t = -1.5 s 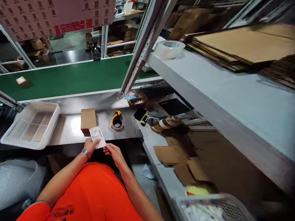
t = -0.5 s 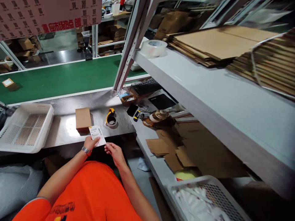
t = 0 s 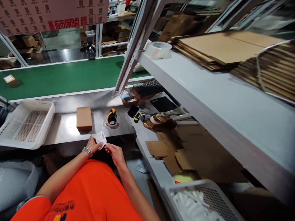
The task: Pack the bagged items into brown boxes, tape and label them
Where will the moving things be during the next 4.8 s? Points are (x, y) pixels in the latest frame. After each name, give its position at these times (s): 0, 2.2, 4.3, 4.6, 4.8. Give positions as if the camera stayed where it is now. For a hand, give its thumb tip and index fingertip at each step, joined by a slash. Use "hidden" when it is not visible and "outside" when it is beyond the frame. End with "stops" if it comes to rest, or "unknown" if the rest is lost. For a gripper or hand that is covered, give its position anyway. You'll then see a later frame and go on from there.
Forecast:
small sealed brown box: (84, 119) (84, 119) (84, 113) (75, 89) (70, 79)
white shipping label: (100, 140) (91, 122) (85, 110) (74, 86) (68, 76)
right hand: (105, 144)/(105, 145) (89, 122)/(93, 124) (86, 125)/(85, 124) (80, 104)/(80, 102) (82, 124)/(81, 123)

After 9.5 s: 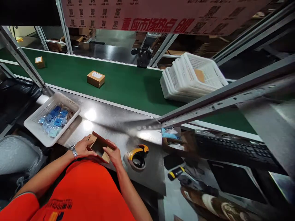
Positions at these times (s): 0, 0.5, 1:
left hand: (96, 152)/(95, 143) (96, 142)/(93, 133) (98, 137)/(99, 134)
right hand: (103, 146)/(105, 141) (106, 150)/(107, 144) (125, 151)/(135, 150)

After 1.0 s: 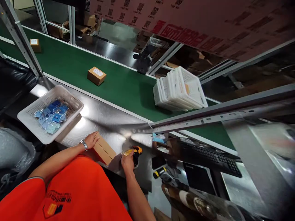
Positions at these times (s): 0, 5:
yellow tape dispenser: (133, 157) (125, 147)
brown cardboard box with flaps: (103, 149) (111, 136)
bunch of blue bagged items: (50, 113) (64, 121)
left hand: (99, 138)/(100, 134) (64, 137)/(67, 125)
right hand: (122, 152)/(130, 151) (69, 133)/(67, 117)

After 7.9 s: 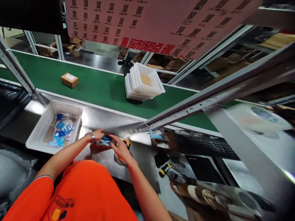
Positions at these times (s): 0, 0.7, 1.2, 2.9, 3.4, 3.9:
bunch of blue bagged items: (61, 127) (62, 129) (62, 128) (98, 128) (99, 140) hidden
few blue bagged items: (56, 141) (56, 141) hidden (54, 139) (81, 140) (114, 141)
right hand: (111, 143)/(107, 135) (86, 136)/(82, 133) (67, 135)/(60, 121) (100, 130)/(100, 129) (105, 139)/(102, 138) (114, 141)/(109, 136)

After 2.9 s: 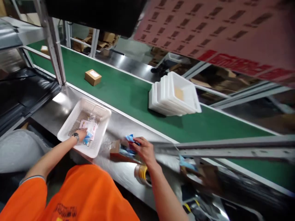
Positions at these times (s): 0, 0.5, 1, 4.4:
bunch of blue bagged items: (131, 141) (125, 152) hidden hidden
few blue bagged items: (87, 139) (118, 150) (160, 165) hidden
pink and white packet: (88, 128) (88, 128) (88, 128) (129, 156)
right hand: (130, 142)/(129, 140) (130, 151)/(126, 149) (145, 159)/(139, 151) unknown

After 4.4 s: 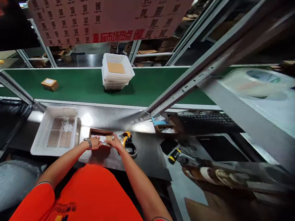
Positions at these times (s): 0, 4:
yellow tape dispenser: (128, 144) (112, 148)
brown cardboard box with flaps: (101, 141) (104, 149)
left hand: (102, 145)/(100, 146) (95, 132)/(95, 136)

